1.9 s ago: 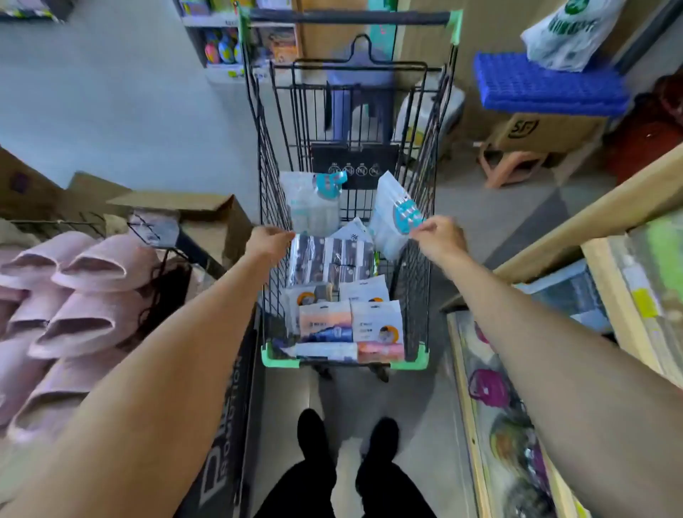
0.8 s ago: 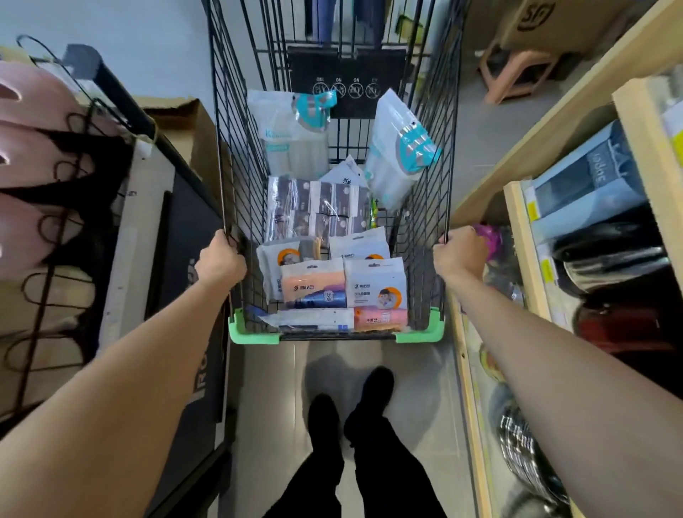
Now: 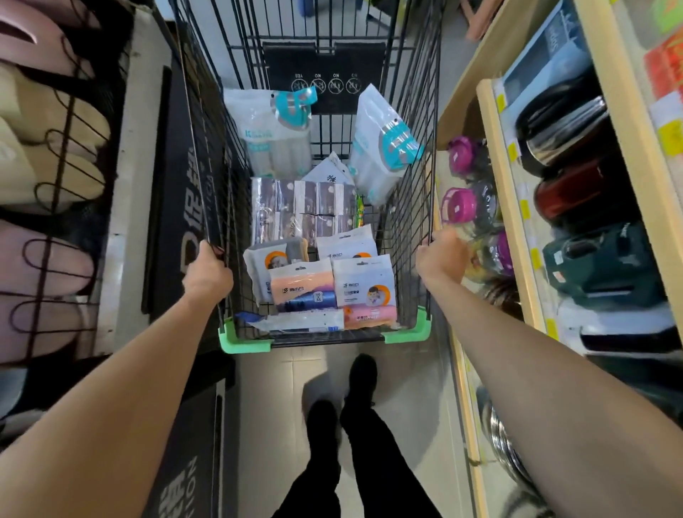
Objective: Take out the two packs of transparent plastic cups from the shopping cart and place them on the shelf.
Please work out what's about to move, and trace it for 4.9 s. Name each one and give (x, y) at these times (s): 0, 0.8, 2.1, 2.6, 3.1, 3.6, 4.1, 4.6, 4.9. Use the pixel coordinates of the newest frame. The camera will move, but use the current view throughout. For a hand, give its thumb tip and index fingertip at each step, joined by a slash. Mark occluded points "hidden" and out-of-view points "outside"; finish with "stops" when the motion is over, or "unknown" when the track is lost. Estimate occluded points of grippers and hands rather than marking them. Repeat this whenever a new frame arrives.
black wire shopping cart: (320, 171) (335, 397) (328, 513) stops
pack of transparent plastic cups: (273, 132) (273, 132) (279, 381) (279, 393) (313, 440) outside outside outside outside
pack of transparent plastic cups: (381, 145) (381, 145) (393, 364) (389, 372) (385, 355) (391, 410) (408, 397) (483, 418) outside
left hand: (217, 270)/(213, 259) (208, 486)/(210, 494) (278, 428)/(265, 383) (282, 410)/(269, 383) (339, 506)/(387, 449) outside outside unknown
right hand: (428, 247)/(433, 243) (448, 473)/(463, 466) (417, 445)/(429, 420) (400, 427)/(401, 420) outside/(447, 489) outside outside outside outside

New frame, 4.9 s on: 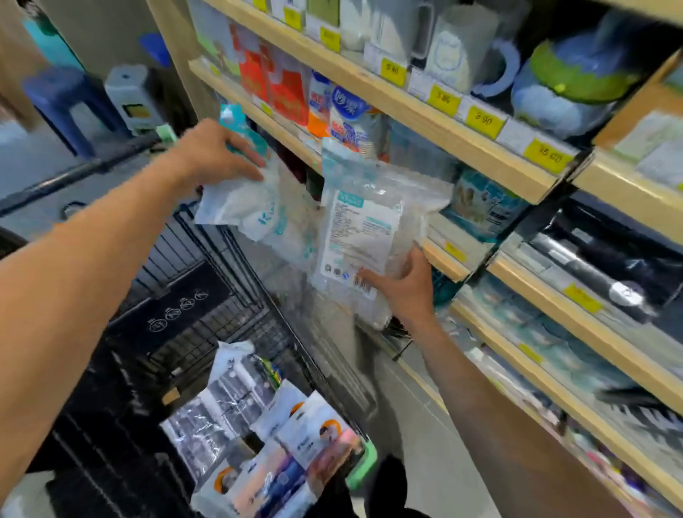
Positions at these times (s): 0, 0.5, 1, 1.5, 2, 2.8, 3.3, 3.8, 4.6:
pack of transparent plastic cups: (261, 203) (374, 160) (409, 160) (413, 165) (411, 132) stops
pack of transparent plastic cups: (368, 233) (442, 243) (483, 245) (468, 229) (465, 222) (462, 213) (458, 216) (466, 207) (464, 202)
left hand: (265, 175)/(265, 163) (361, 136)/(343, 145) (404, 130)/(397, 129) (419, 141)/(418, 136) (450, 225)/(451, 216) (437, 208)/(442, 207) (455, 213)/(454, 188) (463, 188)/(461, 177) (452, 196)/(439, 190)
right hand: (357, 271)/(388, 247) (405, 268)/(459, 280) (449, 244)/(480, 268) (446, 223)/(475, 243) (436, 213)/(453, 243) (427, 217)/(461, 230) (428, 231)/(463, 234) (462, 228)/(495, 225) (449, 224)/(485, 206)

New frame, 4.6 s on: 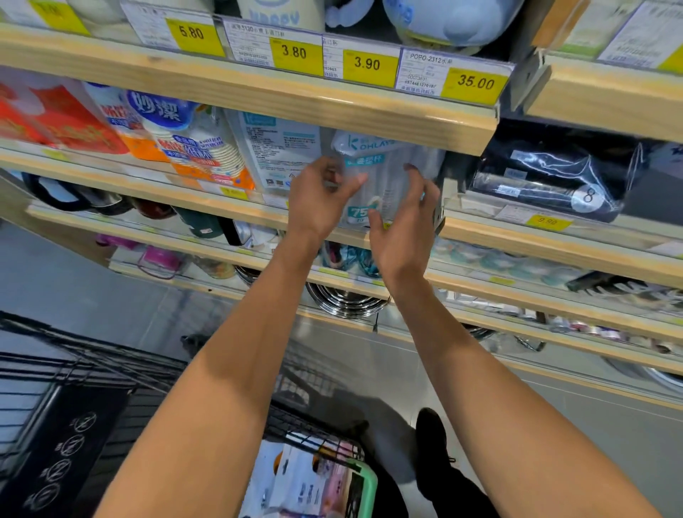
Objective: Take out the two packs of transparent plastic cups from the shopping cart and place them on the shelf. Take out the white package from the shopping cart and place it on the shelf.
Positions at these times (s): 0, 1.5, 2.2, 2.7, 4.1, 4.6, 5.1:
black wire shopping cart: (139, 449) outside outside outside outside stops
white and pink package: hidden (203, 436) (203, 436) (203, 436) (203, 436) (203, 436) (369, 489)
purple multipack in clear wrap: (225, 474) (225, 474) (225, 474) (225, 474) outside outside outside
left hand: (366, 176)/(345, 173) outside outside outside outside outside outside
right hand: (378, 210)/(408, 170) (313, 451)/(307, 441) (410, 452)/(401, 440) (535, 486)/(527, 484) outside/(439, 507) outside outside

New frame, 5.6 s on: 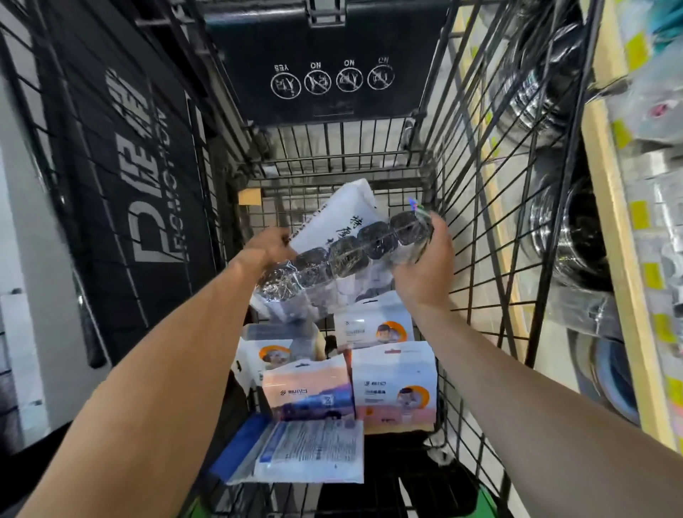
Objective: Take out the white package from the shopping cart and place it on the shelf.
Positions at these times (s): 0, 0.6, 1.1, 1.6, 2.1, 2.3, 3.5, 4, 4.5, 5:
white and pink package: (334, 224) (350, 163) (420, 117) outside hidden hidden hidden hidden hidden hidden
purple multipack in clear wrap: (341, 267) (339, 219) (339, 219) (339, 219) (339, 219) (339, 219) (339, 219) (339, 219) (339, 219) (327, 190)
left hand: (300, 254)/(296, 237) (295, 191)/(274, 161) (275, 205)/outside outside unknown
right hand: (393, 263)/(424, 219) (480, 128)/(404, 159) (548, 213)/(538, 181) unknown

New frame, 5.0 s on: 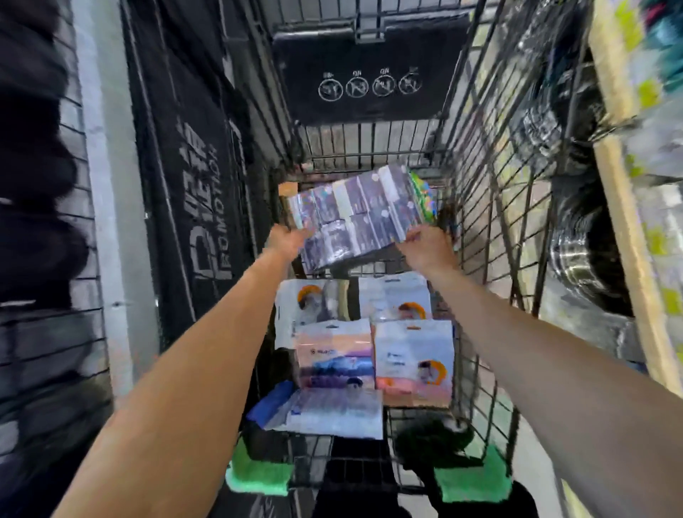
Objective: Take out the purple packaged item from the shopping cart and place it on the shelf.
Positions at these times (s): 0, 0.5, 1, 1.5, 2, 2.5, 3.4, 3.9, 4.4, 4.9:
black wire shopping cart: (368, 224) (368, 224) (368, 224) (368, 224) (368, 224) (368, 224) (368, 224) (368, 224) (370, 242) (393, 304)
purple multipack in clear wrap: (357, 217) (350, 222) (333, 207) (666, 45) outside outside outside outside hidden hidden
left hand: (309, 232)/(307, 239) (311, 224)/(307, 230) (265, 192)/(273, 198) outside unknown
right hand: (395, 243)/(403, 245) (387, 210)/(405, 214) (386, 207)/(436, 194) outside unknown

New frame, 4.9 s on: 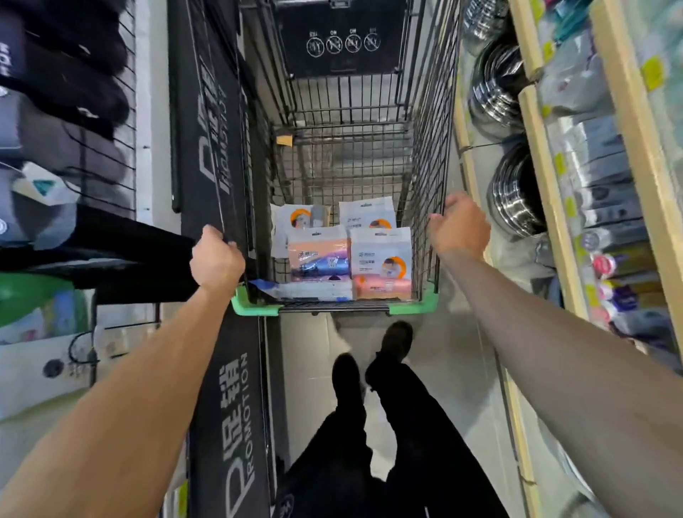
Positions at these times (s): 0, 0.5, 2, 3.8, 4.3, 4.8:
black wire shopping cart: (339, 155) (367, 277) (360, 424) stops
pink and blue pouch bundle: (319, 254) (319, 254) (339, 426) (399, 329) (390, 336) (391, 338)
white and gray pouch: (299, 222) (299, 222) (299, 222) (305, 376) (306, 360) (305, 357)
left hand: (227, 243)/(217, 242) (261, 349)/(251, 349) (330, 453)/(329, 421) (310, 409)/(319, 417) (332, 412)/(323, 403) (340, 409)/(327, 397)
right hand: (440, 214)/(447, 205) (477, 312)/(485, 298) (385, 443)/(382, 420) (401, 396)/(411, 385) (401, 401)/(409, 396) (401, 399)/(409, 392)

